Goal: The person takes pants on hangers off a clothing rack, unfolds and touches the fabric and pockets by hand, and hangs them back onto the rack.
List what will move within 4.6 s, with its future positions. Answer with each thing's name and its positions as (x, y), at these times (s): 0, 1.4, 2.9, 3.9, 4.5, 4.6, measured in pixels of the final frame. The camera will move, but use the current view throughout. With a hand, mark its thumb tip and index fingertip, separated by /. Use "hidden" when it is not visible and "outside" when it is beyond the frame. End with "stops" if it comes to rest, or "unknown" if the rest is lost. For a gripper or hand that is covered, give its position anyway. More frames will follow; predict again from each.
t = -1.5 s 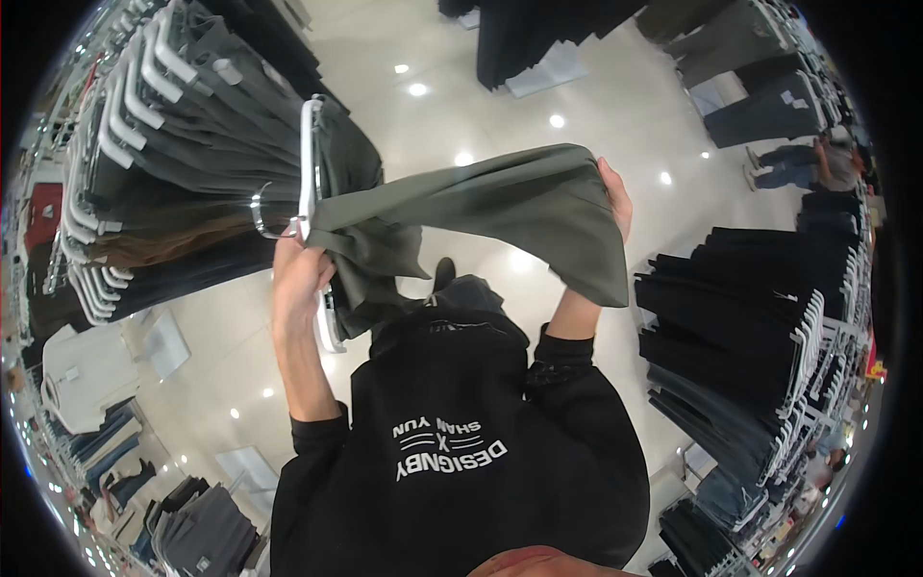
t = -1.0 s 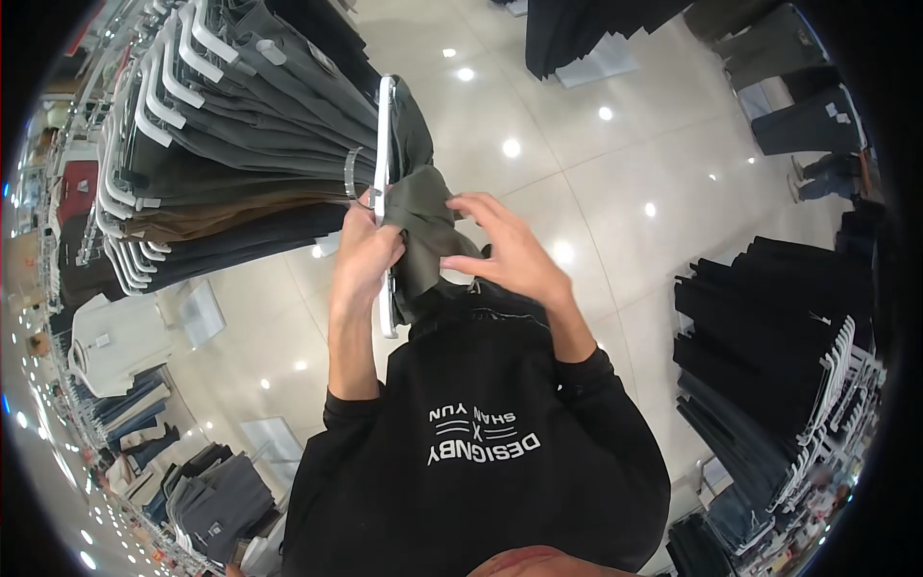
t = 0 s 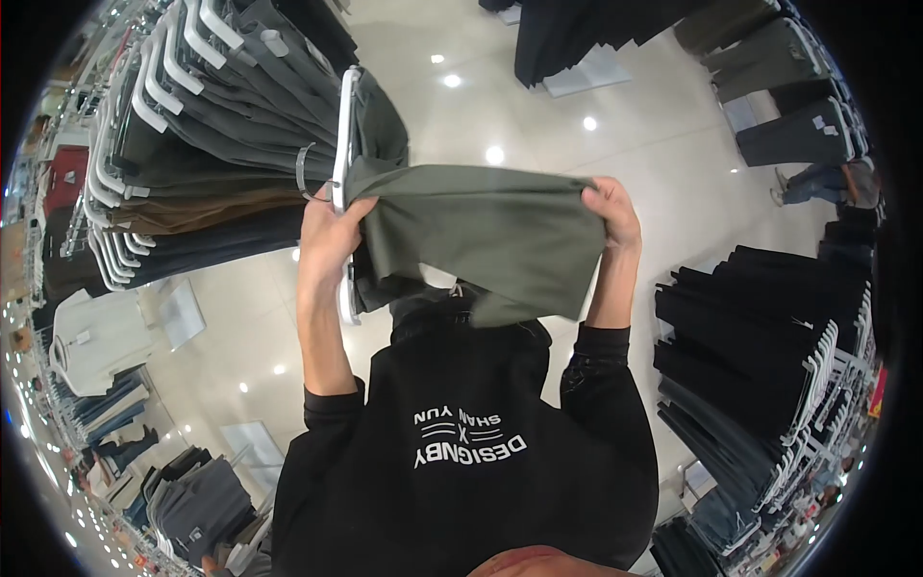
olive green pants on white hanger: (404, 216) (496, 218) (431, 187) (402, 162) (428, 171) (429, 168)
left hand: (372, 192)/(368, 187) (481, 236)/(465, 195) (395, 146)/(394, 162) (369, 153)/(375, 157) (406, 211)/(405, 181) (404, 211)/(400, 178)
right hand: (583, 190)/(562, 193) (561, 159)/(518, 151) (604, 168)/(584, 161) (466, 307)/(448, 303) (432, 231)/(451, 150) (461, 224)/(452, 174)

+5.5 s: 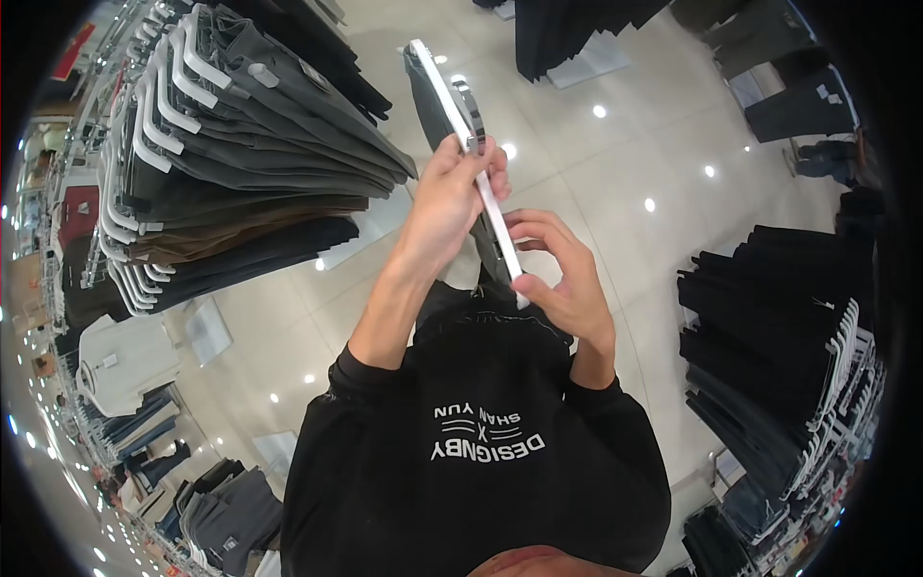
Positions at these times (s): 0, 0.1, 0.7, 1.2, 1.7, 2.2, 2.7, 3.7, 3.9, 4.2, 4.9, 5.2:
olive green pants on white hanger: (469, 195) (485, 203) (460, 133) (528, 124) (540, 123) (525, 145) (541, 148) (568, 123) (562, 127) (569, 136) (531, 127) (508, 135)
left hand: (483, 136)/(492, 145) (495, 140)/(503, 140) (455, 182)/(436, 164) (445, 167)/(448, 167) (475, 186)/(446, 163) (468, 254)/(456, 236) (453, 140)/(422, 96) (555, 231)/(548, 225) (585, 256)/(589, 199) (582, 264)/(595, 206) (415, 175)/(414, 173) (400, 170)/(397, 175)
right hand: (509, 271)/(513, 235) (505, 254)/(513, 228) (556, 141)/(538, 125) (647, 112)/(627, 104) (693, 115)/(668, 116) (693, 178)/(670, 177) (711, 258)/(698, 249) (702, 208)/(688, 201) (711, 213)/(698, 201) (710, 209)/(692, 202) (715, 219)/(697, 211) (710, 231)/(690, 221)

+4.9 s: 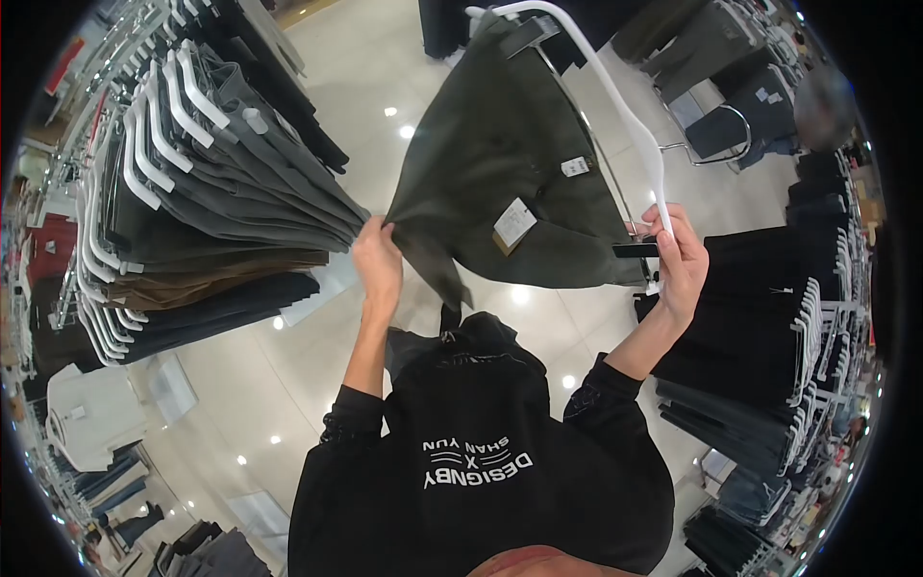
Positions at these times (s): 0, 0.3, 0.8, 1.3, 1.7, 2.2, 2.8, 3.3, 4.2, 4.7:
olive green pants on white hanger: (498, 173) (479, 182) (477, 205) (476, 227) (471, 213) (463, 219) (470, 201) (452, 226) (483, 207) (495, 223)
left hand: (389, 223)/(387, 222) (374, 220)/(372, 224) (453, 223)/(456, 195) (435, 257)/(445, 231) (522, 294)/(521, 275) (498, 320)/(494, 303) (502, 283)/(484, 254) (410, 230)/(419, 199) (388, 271)/(403, 210) (408, 309)/(419, 263)
right hand: (664, 232)/(648, 229) (661, 242)/(643, 238) (626, 254)/(612, 252) (610, 259)/(593, 254) (609, 254)/(591, 247) (613, 257)/(596, 252) (563, 259)/(551, 250) (482, 295)/(491, 249) (455, 340)/(458, 328) (495, 275)/(501, 240)

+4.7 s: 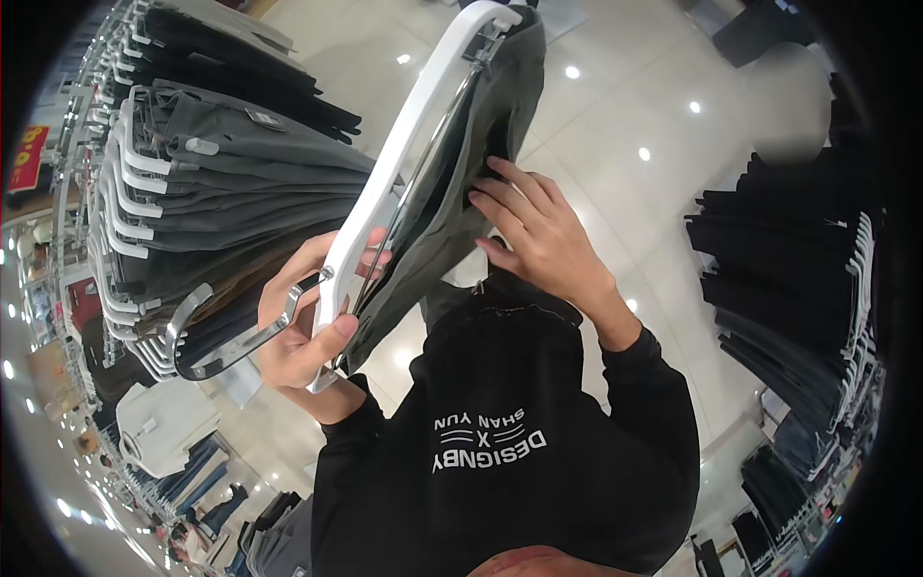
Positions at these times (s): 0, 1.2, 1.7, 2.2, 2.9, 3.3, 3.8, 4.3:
olive green pants on white hanger: (447, 195) (414, 223) (355, 264) (275, 349) (256, 380) (216, 360) (187, 328) (170, 293)
dark gray pants on white hanger: (216, 250) (216, 250) (216, 250) (216, 250) (216, 250) (216, 250) (188, 227) (201, 243)
left hand: (351, 324)/(366, 262) (452, 242)/(462, 232) (404, 322)/(416, 309) (290, 399)/(303, 382) (232, 479)/(232, 476) (209, 467)/(214, 459) (160, 328)/(162, 301) (100, 218)/(109, 209)
right hand: (489, 238)/(483, 201) (465, 304)/(467, 279) (443, 349)/(434, 331) (315, 389)/(297, 383) (202, 372)/(181, 365) (122, 303)/(117, 310) (128, 266)/(128, 259) (135, 275)/(132, 266)

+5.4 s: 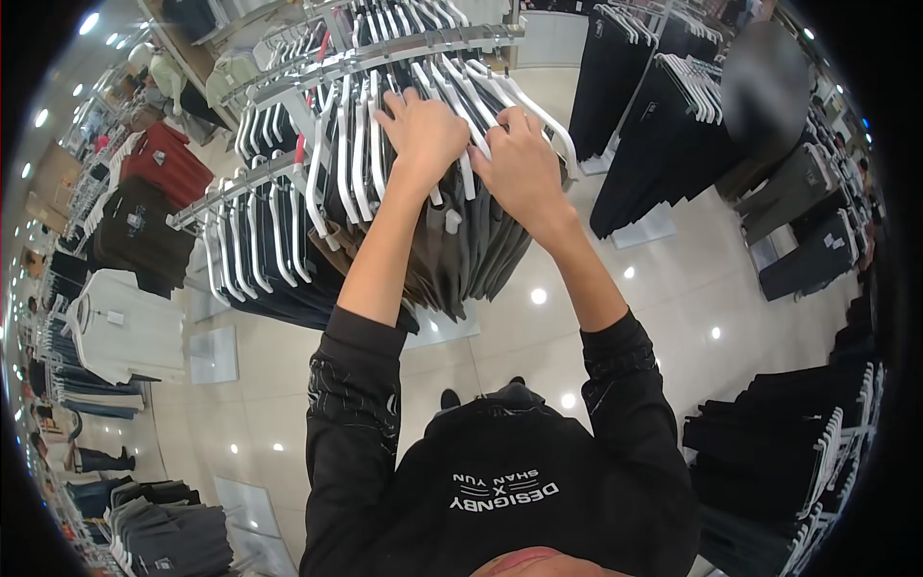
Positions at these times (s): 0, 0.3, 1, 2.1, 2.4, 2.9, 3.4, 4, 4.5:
gray pants on white hanger: (500, 238) (500, 238) (498, 229) (499, 296) (495, 340) (552, 368) (619, 334) (634, 333) (605, 320)
dark gray pants on white hanger: (470, 238) (450, 240) stops
left hand: (453, 120)/(429, 123) (426, 126)/(409, 121) (451, 143)/(466, 127) (534, 315)/(516, 284) (475, 351)/(489, 340) (558, 335)/(562, 326) (656, 254)/(660, 245) (607, 327)/(617, 309) (616, 358)/(628, 321)
right hand: (473, 150)/(494, 145) (469, 147)/(491, 145) (486, 129)/(501, 135) (504, 358)/(521, 339) (544, 386)/(577, 355) (640, 355)/(638, 350) (708, 335)/(703, 334) (739, 349)/(729, 350) (705, 333)/(697, 333)

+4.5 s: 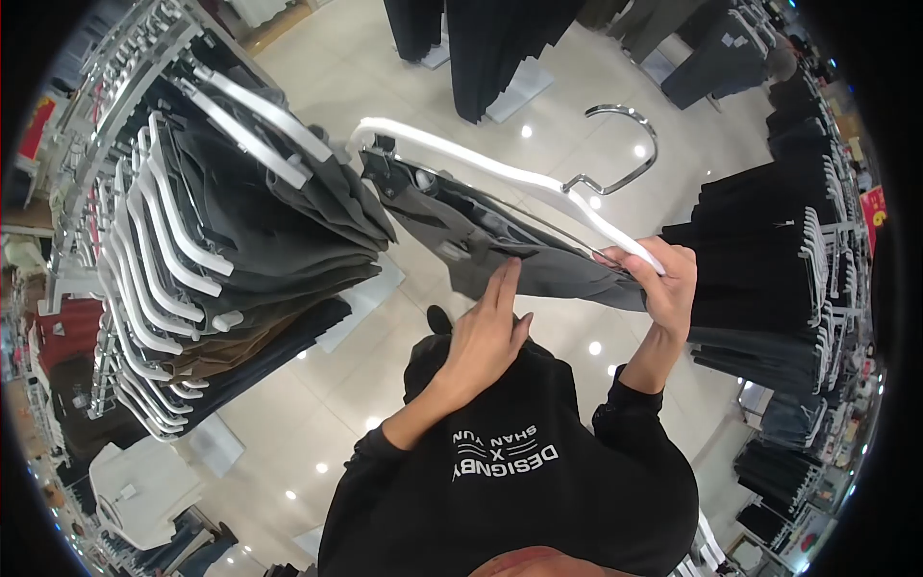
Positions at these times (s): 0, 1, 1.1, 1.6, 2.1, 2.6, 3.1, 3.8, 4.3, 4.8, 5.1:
gray pants on white hanger: (498, 252) (454, 263) (453, 257) (480, 272) (540, 228) (590, 201) (513, 255) (495, 231) (515, 224) (503, 250) (462, 250)
left hand: (522, 312)/(517, 265) (488, 328)/(487, 292) (488, 309)/(490, 270) (462, 308)/(466, 277) (454, 221)/(441, 180) (452, 261)/(444, 258) (536, 205)/(550, 216) (529, 269)/(525, 234) (476, 349)/(471, 340) (486, 257)/(477, 250) (514, 252)/(515, 262)
right hand: (629, 254)/(616, 251) (588, 273)/(583, 265) (583, 281)/(579, 271) (566, 270)/(560, 267) (709, 257)/(692, 247) (768, 242)/(751, 237) (591, 244)/(573, 251) (541, 250)/(555, 268) (586, 221)/(597, 242) (578, 233)/(561, 238) (536, 259)/(523, 272)

